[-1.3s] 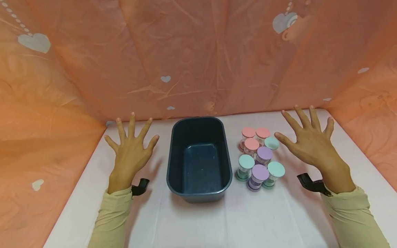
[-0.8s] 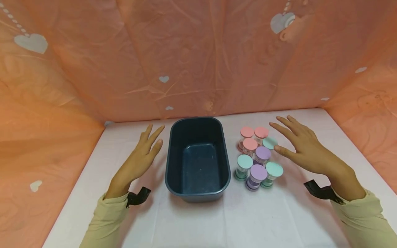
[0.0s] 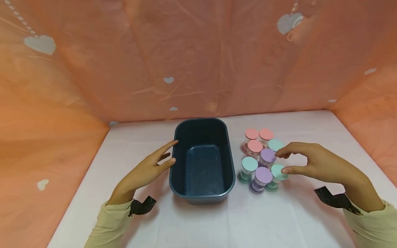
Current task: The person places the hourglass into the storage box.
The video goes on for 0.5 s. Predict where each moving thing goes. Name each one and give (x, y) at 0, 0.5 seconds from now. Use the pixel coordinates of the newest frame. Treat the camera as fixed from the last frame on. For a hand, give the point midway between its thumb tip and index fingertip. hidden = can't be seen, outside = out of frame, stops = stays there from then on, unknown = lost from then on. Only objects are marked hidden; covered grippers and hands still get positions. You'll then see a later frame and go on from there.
right hand: (277, 165) (275, 174)

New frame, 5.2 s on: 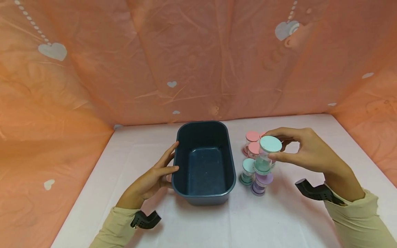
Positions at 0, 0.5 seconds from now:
mint green hourglass: (267, 155) (256, 151)
right hand: (265, 149) (253, 145)

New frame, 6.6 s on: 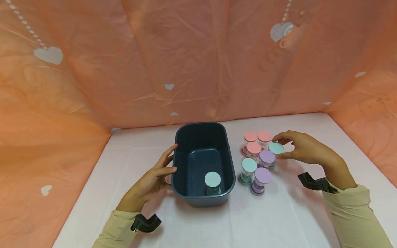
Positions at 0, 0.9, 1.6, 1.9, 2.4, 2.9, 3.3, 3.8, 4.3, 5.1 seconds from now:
mint green hourglass: (274, 153) (278, 154) (277, 154) (277, 154) (279, 151) (282, 148) (283, 145) (284, 141) (282, 140) (271, 146)
right hand: (272, 150) (275, 151) (275, 151) (274, 149) (276, 145) (278, 141) (280, 137) (282, 133) (280, 133) (267, 138)

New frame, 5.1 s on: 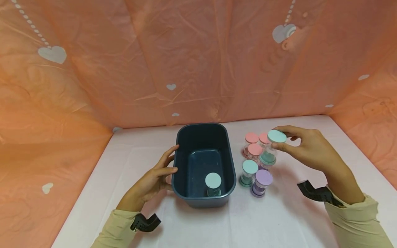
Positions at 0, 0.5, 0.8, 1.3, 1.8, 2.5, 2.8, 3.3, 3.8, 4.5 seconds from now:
mint green hourglass: (272, 148) (266, 151) (261, 153) (249, 153) (234, 146) (202, 166) (198, 167) (192, 178) (196, 186) (196, 186)
right hand: (269, 140) (263, 144) (257, 145) (245, 145) (229, 142) (196, 162) (192, 164) (184, 176) (190, 186) (190, 187)

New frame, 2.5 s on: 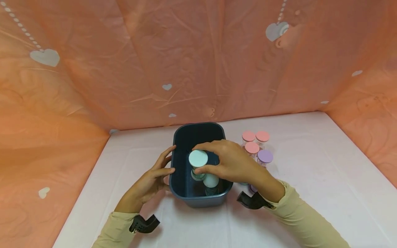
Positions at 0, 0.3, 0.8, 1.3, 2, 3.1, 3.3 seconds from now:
mint green hourglass: (198, 165) (195, 167) (189, 178) (193, 186) stops
right hand: (192, 162) (188, 164) (181, 176) (187, 186) (187, 187) (198, 175) (209, 168)

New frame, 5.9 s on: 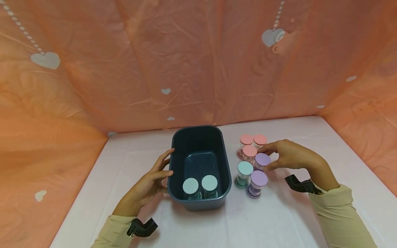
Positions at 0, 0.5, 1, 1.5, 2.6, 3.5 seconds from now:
purple hourglass: (261, 164) (264, 162) (262, 161) (265, 157) (269, 150) (264, 151)
right hand: (259, 163) (261, 159) (260, 159) (261, 154) (266, 143) (261, 144)

